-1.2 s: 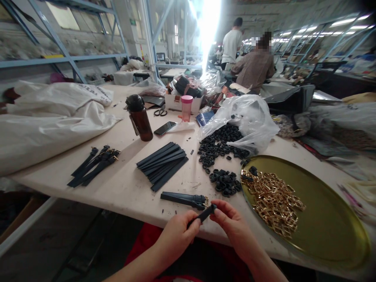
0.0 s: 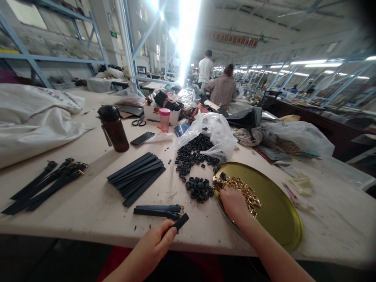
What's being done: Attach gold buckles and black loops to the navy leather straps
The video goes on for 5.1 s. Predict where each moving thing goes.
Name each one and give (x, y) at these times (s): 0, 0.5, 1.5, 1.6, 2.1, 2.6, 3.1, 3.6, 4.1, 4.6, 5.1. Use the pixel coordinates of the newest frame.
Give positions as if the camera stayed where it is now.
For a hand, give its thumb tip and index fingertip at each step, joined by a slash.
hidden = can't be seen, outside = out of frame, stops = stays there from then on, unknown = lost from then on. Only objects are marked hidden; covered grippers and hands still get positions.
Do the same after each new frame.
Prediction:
navy leather strap: (176, 226) (174, 218) (166, 224) (167, 225) (174, 232) (171, 235) (171, 237) (169, 233) (161, 218) (156, 210) (162, 217)
gold buckle: hidden (188, 218) (177, 221) (177, 228) (173, 230) (173, 232) (171, 233) (171, 231) hidden hidden hidden
black keeper loop: hidden hidden hidden hidden hidden hidden hidden hidden hidden (171, 199) (172, 209)
left hand: (176, 228)/(176, 238) (180, 219)/(179, 228) (174, 225)/(174, 228) (176, 227)/(177, 229) (173, 237)/(175, 248) (175, 237)/(172, 246) (174, 239)/(172, 246) (176, 237)/(169, 236) (165, 218)/(167, 221) (159, 209)/(162, 212) (164, 219)/(168, 217)
right hand: (226, 194)/(223, 198) (191, 218)/(191, 221) (179, 231)/(179, 209) (178, 233)/(178, 213) (178, 227)/(176, 224) (177, 229)/(178, 234) (180, 233)/(178, 238) (177, 228)/(178, 239) (183, 178)/(181, 182) (167, 201)/(171, 202) (175, 201)/(170, 207)

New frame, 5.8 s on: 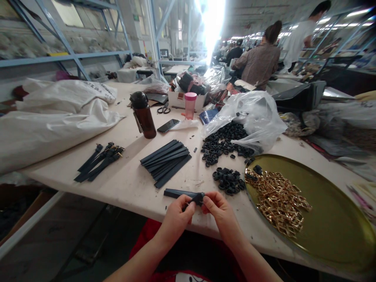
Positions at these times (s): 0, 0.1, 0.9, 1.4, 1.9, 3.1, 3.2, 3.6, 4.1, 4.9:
navy leather strap: (191, 203) (191, 204) (195, 213) (193, 218) (197, 220) (201, 240) (201, 241) (204, 238) stops
gold buckle: hidden hidden (195, 209) (200, 215) (213, 213) hidden hidden hidden hidden hidden
black keeper loop: (200, 198) (200, 199) (201, 212) (203, 221) (204, 219) hidden hidden hidden hidden hidden
left hand: (195, 203)/(196, 208) (196, 205)/(197, 210) (197, 213)/(195, 209) (201, 218)/(196, 217) (203, 227)/(203, 222) (200, 248)/(202, 246) (200, 248)/(202, 248) (204, 242)/(204, 255) (201, 241)/(202, 249) (204, 245)/(204, 254)
right hand: (204, 197)/(203, 198) (204, 199)/(204, 200) (214, 203)/(203, 209) (204, 217)/(200, 221) (206, 214)/(213, 216) (209, 243)/(207, 246) (209, 242)/(207, 246) (210, 237)/(207, 242) (211, 241)/(207, 243) (208, 242)/(204, 244)

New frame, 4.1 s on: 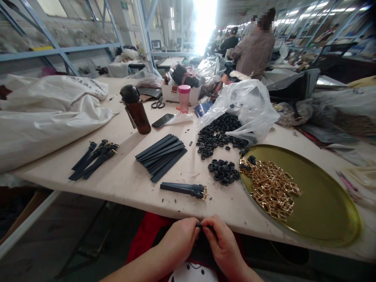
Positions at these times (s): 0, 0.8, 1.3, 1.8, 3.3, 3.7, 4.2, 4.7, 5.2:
navy leather strap: (199, 225) (199, 227) (199, 210) (189, 184) hidden hidden hidden hidden hidden
bunch of buckled navy straps: (183, 189) (183, 189) (183, 189) (181, 181) (102, 160) stops
navy leather strap: hidden hidden hidden hidden hidden (189, 166) (199, 216) (196, 210) (185, 207)
left hand: (197, 230)/(198, 237) (199, 233)/(199, 241) (197, 212)/(197, 209) (174, 182)/(177, 182) (162, 151)/(162, 151) (177, 170)/(178, 174) (197, 219)/(196, 218) (194, 214)/(193, 218) (187, 182)/(188, 181)
right hand: (206, 228)/(202, 231) (203, 229)/(199, 232) (206, 210)/(199, 205) (205, 195)/(205, 182) (199, 198)/(194, 192) (210, 192)/(208, 182) (211, 183)/(205, 182) (217, 181)/(212, 183) (195, 239)/(196, 242)

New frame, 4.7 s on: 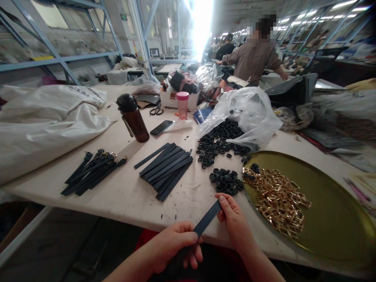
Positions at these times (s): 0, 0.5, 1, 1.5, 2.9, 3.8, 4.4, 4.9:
navy leather strap: (199, 230) (187, 229) (182, 236) (188, 217) (197, 213) (194, 209) (193, 219) (199, 223)
gold buckle: hidden hidden hidden hidden hidden (204, 215) (208, 208) (201, 226)
left hand: (197, 237)/(196, 240) (188, 198)/(189, 195) (194, 211)/(199, 210) (195, 210)/(200, 215) (200, 216)/(198, 225) (200, 214)/(201, 218) (194, 219)/(194, 230) (202, 224)/(199, 233)
right hand: (221, 196)/(215, 197) (199, 273)/(200, 275) (220, 192)/(218, 192) (206, 197)/(205, 192) (255, 181)/(252, 183) (205, 215)/(198, 209) (210, 210)/(208, 206) (204, 219)/(204, 226)

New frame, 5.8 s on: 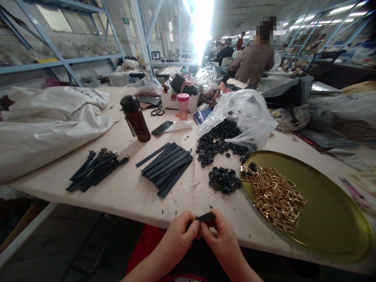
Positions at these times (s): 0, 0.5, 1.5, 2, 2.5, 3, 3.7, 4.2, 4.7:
navy leather strap: (199, 220) (202, 217) (193, 212) (192, 221) (193, 223) (191, 228) (200, 238) (201, 251) (201, 249)
black keeper loop: hidden hidden (204, 205) (200, 216) (200, 221) (199, 228) hidden hidden (204, 248)
left hand: (200, 221)/(197, 232) (203, 222)/(197, 218) (196, 215)/(195, 224) (197, 224)/(201, 226) (195, 224)/(194, 215) (197, 230)/(194, 229) (203, 245)/(203, 233) (201, 267)/(208, 247) (201, 252)/(202, 255)
right hand: (199, 222)/(203, 224) (202, 223)/(203, 227) (205, 205)/(206, 210) (203, 213)/(201, 213) (210, 210)/(201, 217) (200, 229)/(205, 233) (205, 238)/(203, 241) (208, 250)/(204, 253) (209, 243)/(207, 246)

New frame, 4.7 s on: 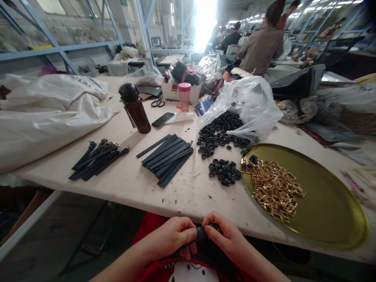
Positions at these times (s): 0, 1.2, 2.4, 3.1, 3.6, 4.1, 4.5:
navy leather strap: (199, 234) (184, 197) stops
black keeper loop: (201, 233) (203, 195) (203, 195) (203, 195) hidden hidden hidden
navy leather strap: hidden (194, 187) (181, 212) (189, 214) (204, 198) (199, 201) (192, 199)
left hand: (198, 237)/(200, 240) (177, 193)/(184, 191) (192, 197)/(196, 197) (185, 218)/(186, 222) (185, 191)/(181, 170) (198, 209)/(196, 216) (194, 202)/(190, 214)
right hand: (206, 229)/(205, 232) (213, 183)/(215, 175) (209, 180)/(206, 178) (201, 210)/(198, 210) (201, 197)/(201, 198) (207, 192)/(208, 200) (225, 186)/(223, 190)

